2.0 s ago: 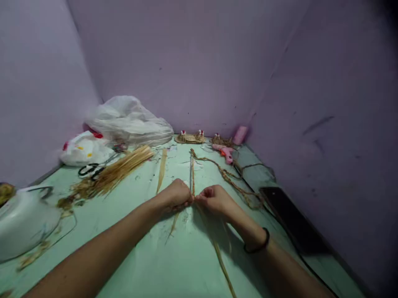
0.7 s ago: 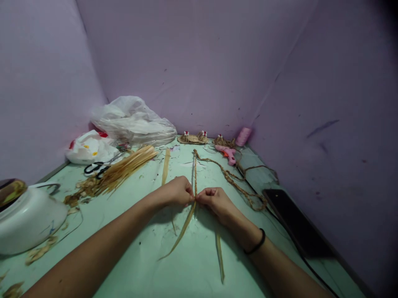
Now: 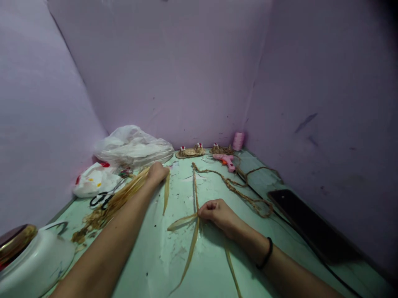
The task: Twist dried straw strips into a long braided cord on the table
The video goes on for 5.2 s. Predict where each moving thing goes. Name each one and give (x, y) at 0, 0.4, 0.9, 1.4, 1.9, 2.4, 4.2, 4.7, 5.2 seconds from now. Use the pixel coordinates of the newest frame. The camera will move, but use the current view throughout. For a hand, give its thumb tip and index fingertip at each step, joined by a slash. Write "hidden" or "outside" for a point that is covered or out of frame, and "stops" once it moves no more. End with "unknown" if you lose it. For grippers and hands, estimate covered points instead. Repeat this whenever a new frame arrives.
flat dried straw strip: (167, 191) (158, 204) (189, 221) (192, 218) (191, 221) (190, 225) (198, 266) (208, 262) (207, 267)
left hand: (168, 171)/(164, 174) (179, 185)/(175, 185) (189, 213)/(190, 211) (197, 212)/(196, 215) (197, 213)/(196, 218) unknown

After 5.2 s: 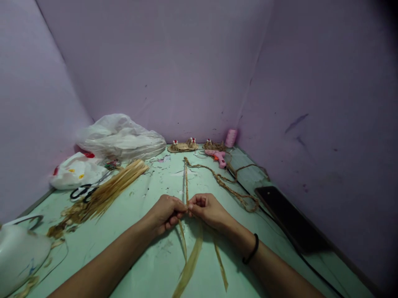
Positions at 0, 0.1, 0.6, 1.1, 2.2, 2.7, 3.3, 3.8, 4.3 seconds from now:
flat dried straw strip: (192, 261) (192, 262) (188, 275) (194, 278) hidden hidden hidden hidden hidden
right hand: (186, 209)/(190, 210) (186, 209)/(189, 211) (193, 214)/(194, 218) (187, 211)/(190, 219) (185, 212)/(187, 214) (183, 211)/(187, 217) (205, 244)/(209, 236) (219, 266)/(220, 269) (219, 273)/(221, 277)

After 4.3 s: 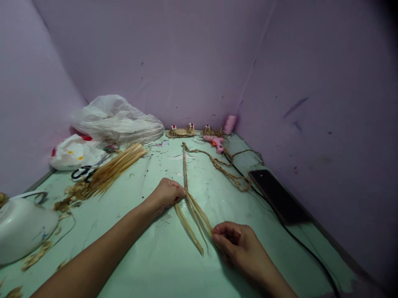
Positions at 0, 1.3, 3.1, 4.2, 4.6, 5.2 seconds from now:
left hand: (186, 195)/(185, 197) (184, 194)/(182, 196) (184, 214)/(190, 204) (185, 191)/(180, 197) (181, 194)/(182, 199) (184, 196)/(182, 198)
right hand: (212, 238)/(213, 241) (189, 193)/(194, 197) (179, 189)/(182, 192) (186, 191)/(184, 195) (190, 194)/(188, 199) (184, 198)/(188, 206)

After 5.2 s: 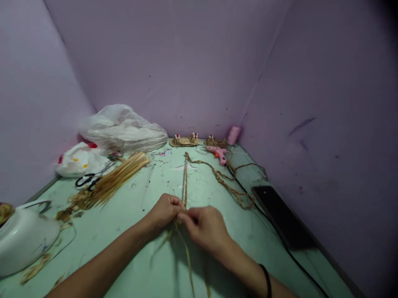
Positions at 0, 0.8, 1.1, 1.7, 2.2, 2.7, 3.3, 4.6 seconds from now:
left hand: (185, 212)/(184, 214) (178, 222)/(177, 229) (191, 235)/(190, 238) (183, 215)/(180, 218) (183, 217)/(185, 221) (185, 215)/(184, 219) (176, 218)/(174, 226) (175, 217)/(174, 222)
right hand: (185, 215)/(189, 224) (185, 213)/(185, 215) (182, 211)/(185, 214) (186, 215)/(184, 217) (188, 229)/(185, 236) (183, 212)/(188, 217) (184, 214)/(188, 218) (186, 214)/(185, 216)

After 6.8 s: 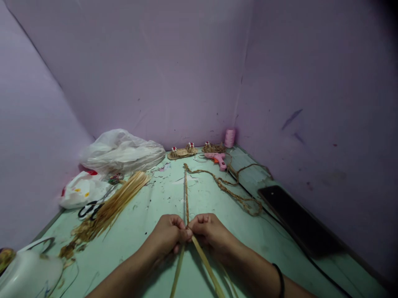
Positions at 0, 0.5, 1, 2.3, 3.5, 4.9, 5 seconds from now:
braided straw cord: (187, 199) (187, 199) (188, 201) (183, 205) stops
left hand: (190, 234)/(186, 231) (194, 234)/(184, 236) (189, 237)/(185, 242) (182, 242)/(184, 249) (184, 245)/(183, 252) (181, 254)/(181, 267) (186, 266)/(189, 269)
right hand: (190, 233)/(191, 234) (190, 233)/(193, 233) (195, 233)/(196, 239) (187, 237)/(190, 242) (194, 243)/(195, 251) (187, 244)/(188, 247) (185, 244)/(188, 245)

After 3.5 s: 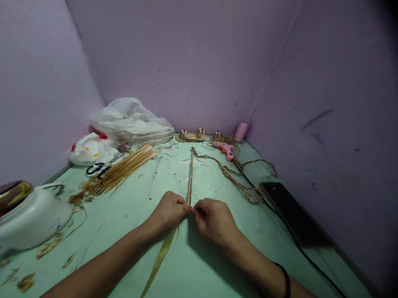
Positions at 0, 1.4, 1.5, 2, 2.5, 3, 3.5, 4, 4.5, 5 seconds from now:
left hand: (186, 212)/(185, 217) (184, 218)/(182, 228) (187, 228)/(188, 232) (193, 208)/(193, 217) (188, 215)/(185, 220) (190, 215)/(187, 217) (185, 216)/(180, 224) (196, 231)/(191, 243) (190, 215)/(185, 218) (191, 217)/(186, 221)
right hand: (196, 212)/(195, 219) (190, 211)/(191, 214) (189, 210)/(191, 212) (188, 211)/(192, 212) (196, 215)/(197, 221) (195, 207)/(196, 216) (190, 215)/(192, 218) (190, 215)/(193, 214) (189, 215)/(192, 215) (194, 226)/(192, 233)

